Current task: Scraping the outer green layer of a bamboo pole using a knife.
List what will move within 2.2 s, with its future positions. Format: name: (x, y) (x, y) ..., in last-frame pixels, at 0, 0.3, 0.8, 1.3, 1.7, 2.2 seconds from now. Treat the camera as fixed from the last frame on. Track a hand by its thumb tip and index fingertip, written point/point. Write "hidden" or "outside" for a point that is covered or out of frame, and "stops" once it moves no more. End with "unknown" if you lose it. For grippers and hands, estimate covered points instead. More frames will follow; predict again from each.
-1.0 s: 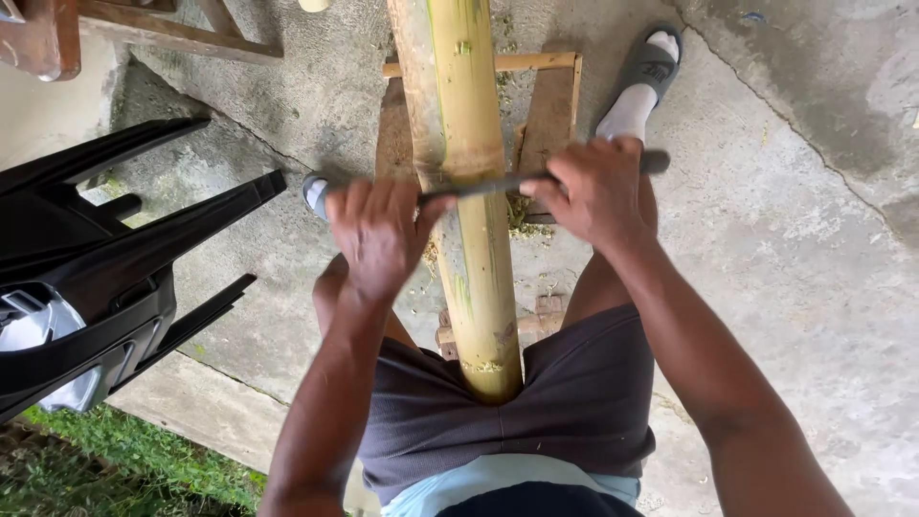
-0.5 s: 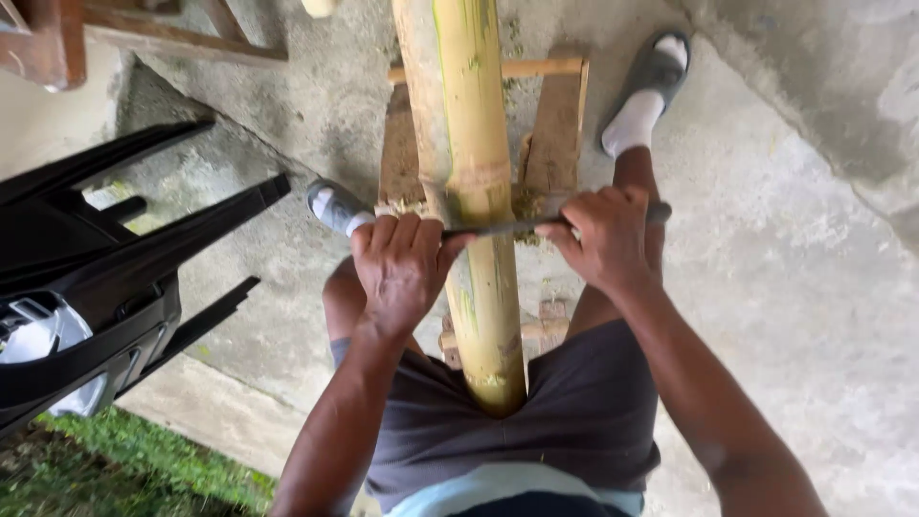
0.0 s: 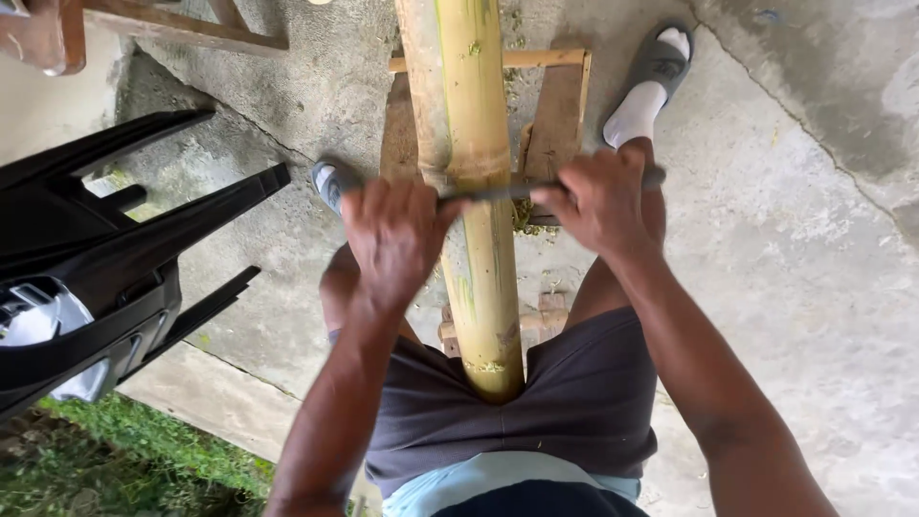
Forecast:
long machete knife: (497, 192) (493, 91) (495, 144) (518, 289) (505, 242) (461, 125)
left hand: (469, 205)/(423, 223) (484, 97)/(420, 107) (474, 156)/(428, 163) (497, 302)/(462, 306) (489, 305)/(456, 273) (527, 311)/(443, 276)
right hand: (537, 198)/(572, 207) (535, 105)/(574, 112) (531, 162)/(570, 170) (543, 286)/(568, 295) (536, 261)/(565, 269) (510, 155)/(544, 170)

